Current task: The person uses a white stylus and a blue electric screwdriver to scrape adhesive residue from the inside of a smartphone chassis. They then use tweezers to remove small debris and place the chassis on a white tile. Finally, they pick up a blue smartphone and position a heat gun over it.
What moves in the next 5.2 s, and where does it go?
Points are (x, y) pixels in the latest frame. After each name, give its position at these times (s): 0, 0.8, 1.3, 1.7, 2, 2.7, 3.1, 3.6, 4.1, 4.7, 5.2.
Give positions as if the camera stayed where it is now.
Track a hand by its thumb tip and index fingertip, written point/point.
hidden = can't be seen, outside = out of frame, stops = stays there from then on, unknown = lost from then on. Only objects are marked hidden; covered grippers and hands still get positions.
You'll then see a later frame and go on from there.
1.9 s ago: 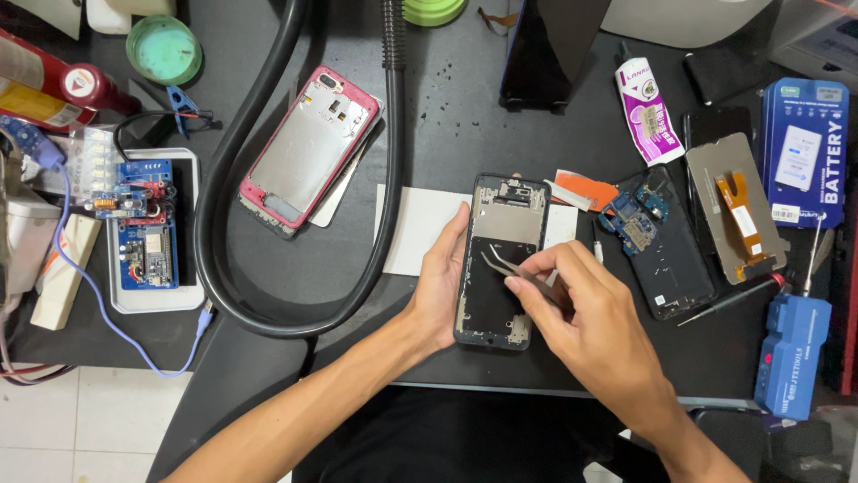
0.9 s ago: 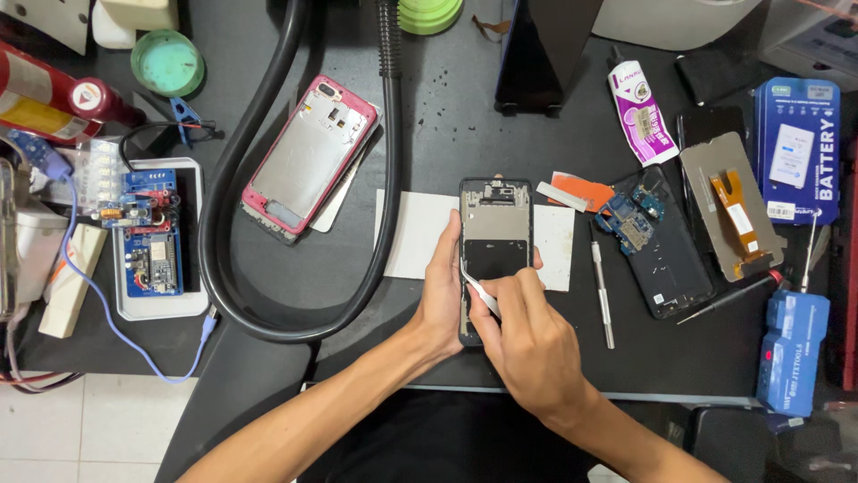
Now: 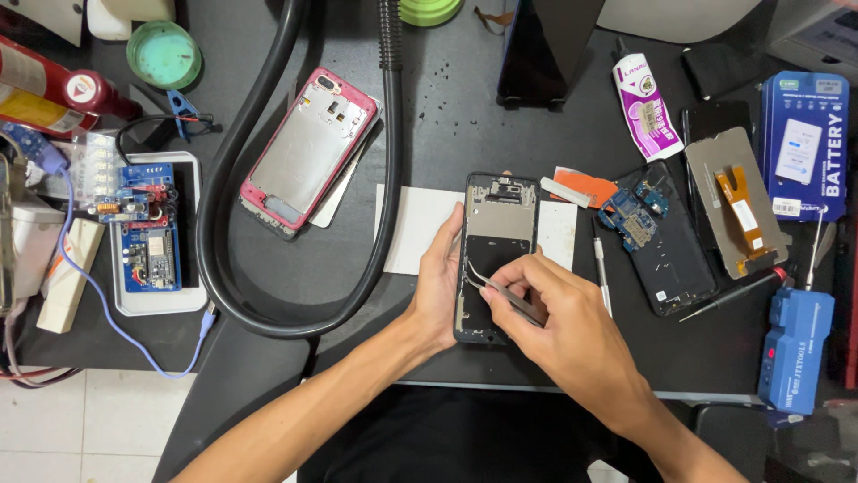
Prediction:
black smartphone chassis: (497, 258) (498, 255) (498, 251) (496, 254) (498, 255) (501, 254) (497, 257) (479, 247) (481, 250) (484, 252) (486, 255)
curved metal tweezers: (504, 294) (504, 295) (489, 303) (511, 292) (500, 300) (501, 305) (522, 277) (561, 280) (557, 284) (565, 280) (575, 264)
left hand: (453, 208)/(514, 223) (455, 209)/(516, 224) (464, 200)/(527, 225) (457, 207)/(512, 217) (459, 208)/(519, 222) (461, 210)/(525, 235) (457, 209)/(524, 224) (424, 201)/(516, 225) (428, 203)/(516, 229) (431, 206)/(519, 231) (435, 207)/(523, 230)
right hand: (487, 300)/(499, 292) (487, 302)/(498, 296) (479, 302)/(490, 289) (496, 299)/(507, 293) (486, 308)/(494, 299) (487, 309)/(499, 305) (519, 285)/(531, 276) (558, 285)/(563, 283) (543, 288)/(552, 287) (550, 282)/(560, 279) (566, 266)/(571, 260)

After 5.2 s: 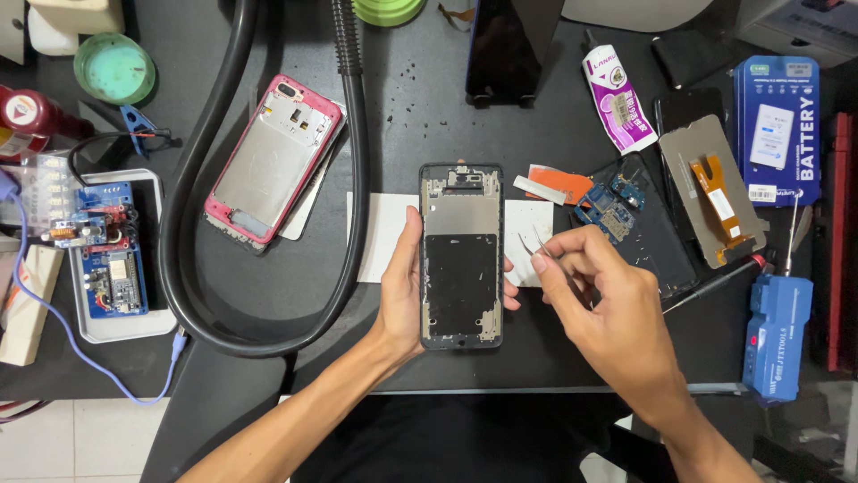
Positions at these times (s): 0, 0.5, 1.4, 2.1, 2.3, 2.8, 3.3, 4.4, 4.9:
black smartphone chassis: (461, 256) (471, 263) (479, 277) (508, 238) (518, 224) (543, 249) (540, 307) outside outside
curved metal tweezers: (551, 262) (562, 243) (623, 189) (583, 139) stops
left hand: (406, 210)/(497, 229) (415, 213)/(508, 239) (459, 240)/(510, 238) (551, 286)/(544, 211) (558, 285)/(544, 205) (574, 294)/(568, 221) (500, 329)/(645, 279) (597, 349)/(647, 304) (419, 315)/(430, 273)
right hand: (541, 265)/(546, 258) (561, 247)/(570, 241) (601, 187)/(602, 174) (612, 289)/(656, 167) (735, 285)/(707, 141) (635, 271)/(578, 175) (587, 385)/(580, 299) outside (482, 358)/(474, 283)

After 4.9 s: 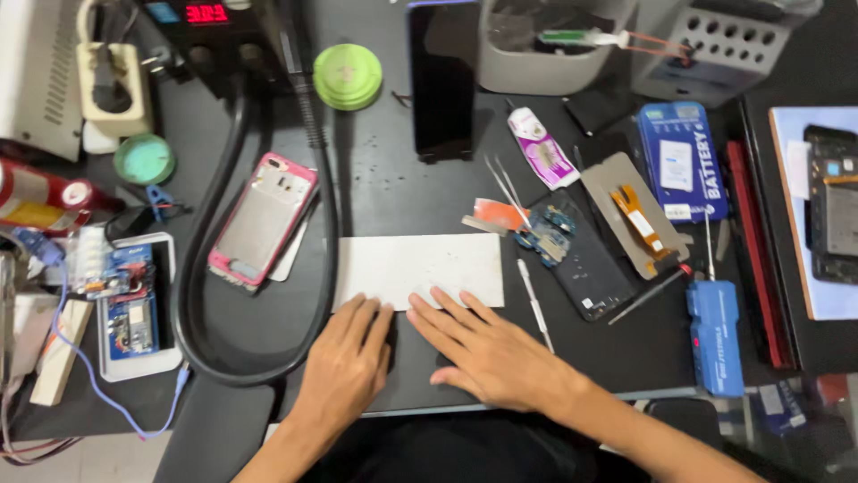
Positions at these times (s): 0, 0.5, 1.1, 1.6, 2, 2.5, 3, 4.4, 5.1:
white rectangular tile: (418, 271) (418, 271) (418, 271) (418, 271) (418, 271) (418, 271) (418, 266) (414, 207) (423, 209)
left hand: (381, 347)/(385, 306) (368, 357)/(375, 303) (380, 391)/(388, 360) (366, 366)/(379, 315) (375, 368)/(382, 315) (368, 355)/(383, 304) (408, 316)/(446, 239) (386, 273)/(413, 167) (391, 278)/(424, 175)
right hand: (437, 377)/(420, 309) (434, 311)/(427, 242) (373, 284)/(349, 234) (440, 353)/(419, 286) (449, 321)/(432, 259) (439, 391)/(418, 319) (433, 447)/(401, 380) (445, 366)/(437, 308) (446, 328)/(484, 262)

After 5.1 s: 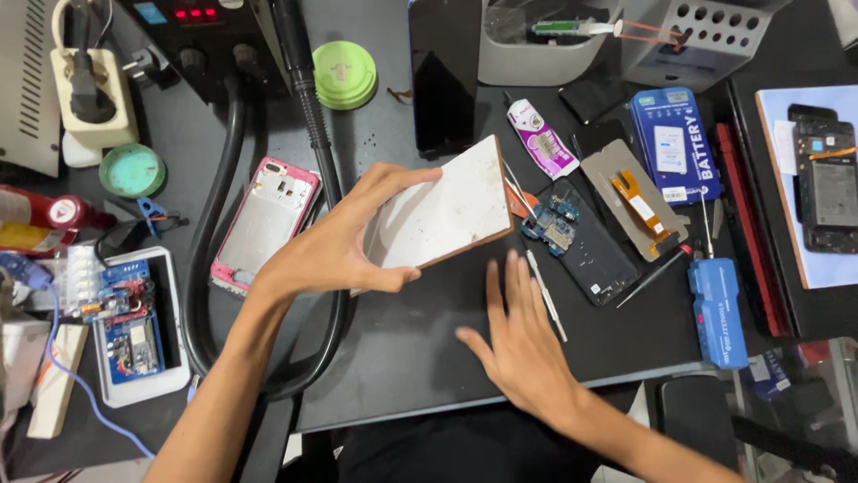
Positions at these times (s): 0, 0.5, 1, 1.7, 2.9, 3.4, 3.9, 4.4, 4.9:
white rectangular tile: (437, 212) (441, 211) (431, 212) (434, 213) (438, 213) (442, 227) (422, 205) (444, 226) (497, 345)
small white strip: hidden hidden hidden hidden hidden hidden (463, 163) (449, 161) (436, 159)
left hand: (409, 284)/(438, 178) (413, 282)/(442, 177) (403, 285)/(431, 173) (405, 286)/(433, 177) (409, 284)/(439, 176) (404, 309)/(445, 180) (391, 308)/(422, 159) (399, 323)/(442, 177) (459, 407)/(520, 302)
right hand: (458, 330)/(494, 262) (456, 341)/(480, 276) (426, 336)/(415, 304) (428, 395)/(388, 366) (469, 345)/(496, 282) (416, 249)/(409, 210) (418, 229)/(398, 194) (422, 238)/(401, 205) (448, 175)/(435, 159)

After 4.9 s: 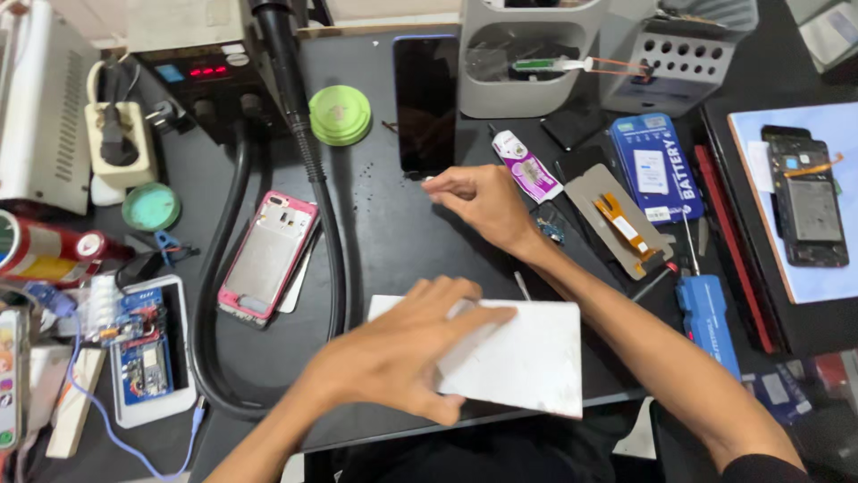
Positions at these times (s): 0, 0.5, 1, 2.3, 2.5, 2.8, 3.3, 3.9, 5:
white rectangular tile: (480, 352) (437, 307) (440, 297) (428, 292) stops
black phone back cover: (581, 247) (581, 247) (581, 247) (581, 247) (581, 247) (592, 263) (590, 257) (690, 227) (857, 177)
blue phone circuit board: (550, 228) (550, 228) (550, 228) (550, 228) (550, 228) (552, 239) (567, 239) (663, 207) (833, 159)
small white strip: (432, 181) (451, 183) stops
small orange card: (506, 215) (506, 215) (506, 215) (519, 219) hidden hidden hidden hidden (500, 232)
left hand: (447, 413)/(505, 311) (432, 355)/(462, 282) (430, 343)/(455, 285) (506, 232)/(522, 208) (524, 268)/(553, 216) (528, 257)/(553, 223) (543, 248)/(576, 223) (614, 246)/(620, 172) (770, 198)/(789, 161)
right hand: (440, 195)/(428, 181) (439, 232)/(440, 199) (436, 220)/(425, 192) (581, 313)/(616, 255) (583, 315)/(613, 266) (589, 315)/(621, 276) (586, 316)/(620, 275) (674, 297)/(734, 255) (797, 225)/outside

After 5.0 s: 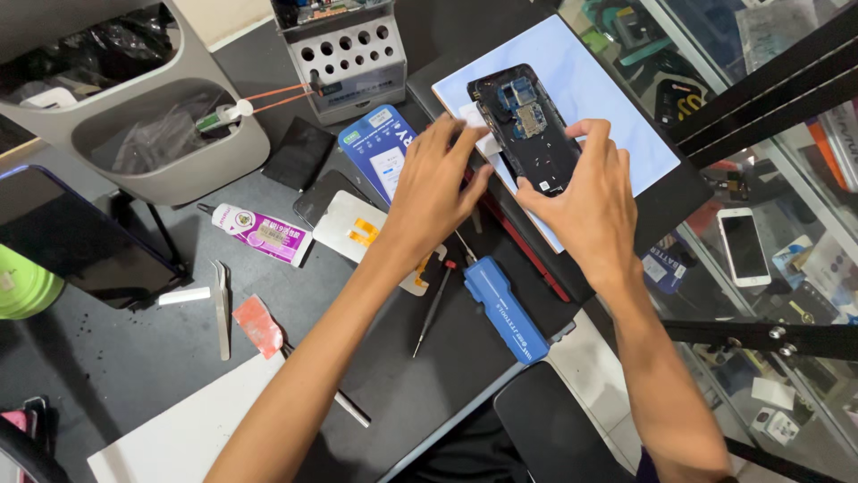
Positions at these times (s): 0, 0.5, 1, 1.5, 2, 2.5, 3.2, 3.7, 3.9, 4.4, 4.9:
black phone back cover: (530, 133) (620, 128) (587, 173) (521, 159) (491, 183) stops
blue phone circuit board: (521, 109) (610, 102) (579, 147) (509, 137) (498, 148) (498, 148) hidden hidden hidden hidden hidden
display panel with orange flex cable: (375, 239) (375, 239) (375, 239) (375, 239) (375, 239) (366, 252) (519, 159) (513, 180) (484, 188) stops
thin white stylus tool: (342, 400) (342, 400) (342, 400) (342, 400) (342, 400) (342, 400) (342, 400) (342, 400) (342, 400) (333, 389) (327, 317)
silver phone battery with yellow edges: hidden (527, 125) (547, 85) (548, 97) (548, 97) (548, 97) (548, 97) (548, 97) (548, 97) hidden hidden
black phone-shaped panel with white label: hidden (532, 138) (526, 60) (554, 111) (554, 111) (554, 111) (554, 111) (554, 111) (554, 111) hidden hidden
left hand: (488, 171)/(483, 130) (539, 185)/(526, 106) (541, 104)/(542, 75) (442, 87)/(440, 58) (306, 293)/(307, 256) (309, 354)/(312, 331) (333, 358)/(337, 341) (314, 387)/(317, 370) (281, 395)/(281, 377) (238, 420)/(241, 402) (129, 232)/outside
right hand: (522, 186)/(574, 135) (601, 184)/(672, 138) (576, 229)/(641, 180) (524, 215)/(573, 144) (410, 261)/(428, 244) (393, 307)/(396, 232) (520, 210)/(567, 144) (514, 217)/(550, 173) (416, 267)/(421, 247) (320, 381)/(302, 350) (326, 362)/(313, 353)

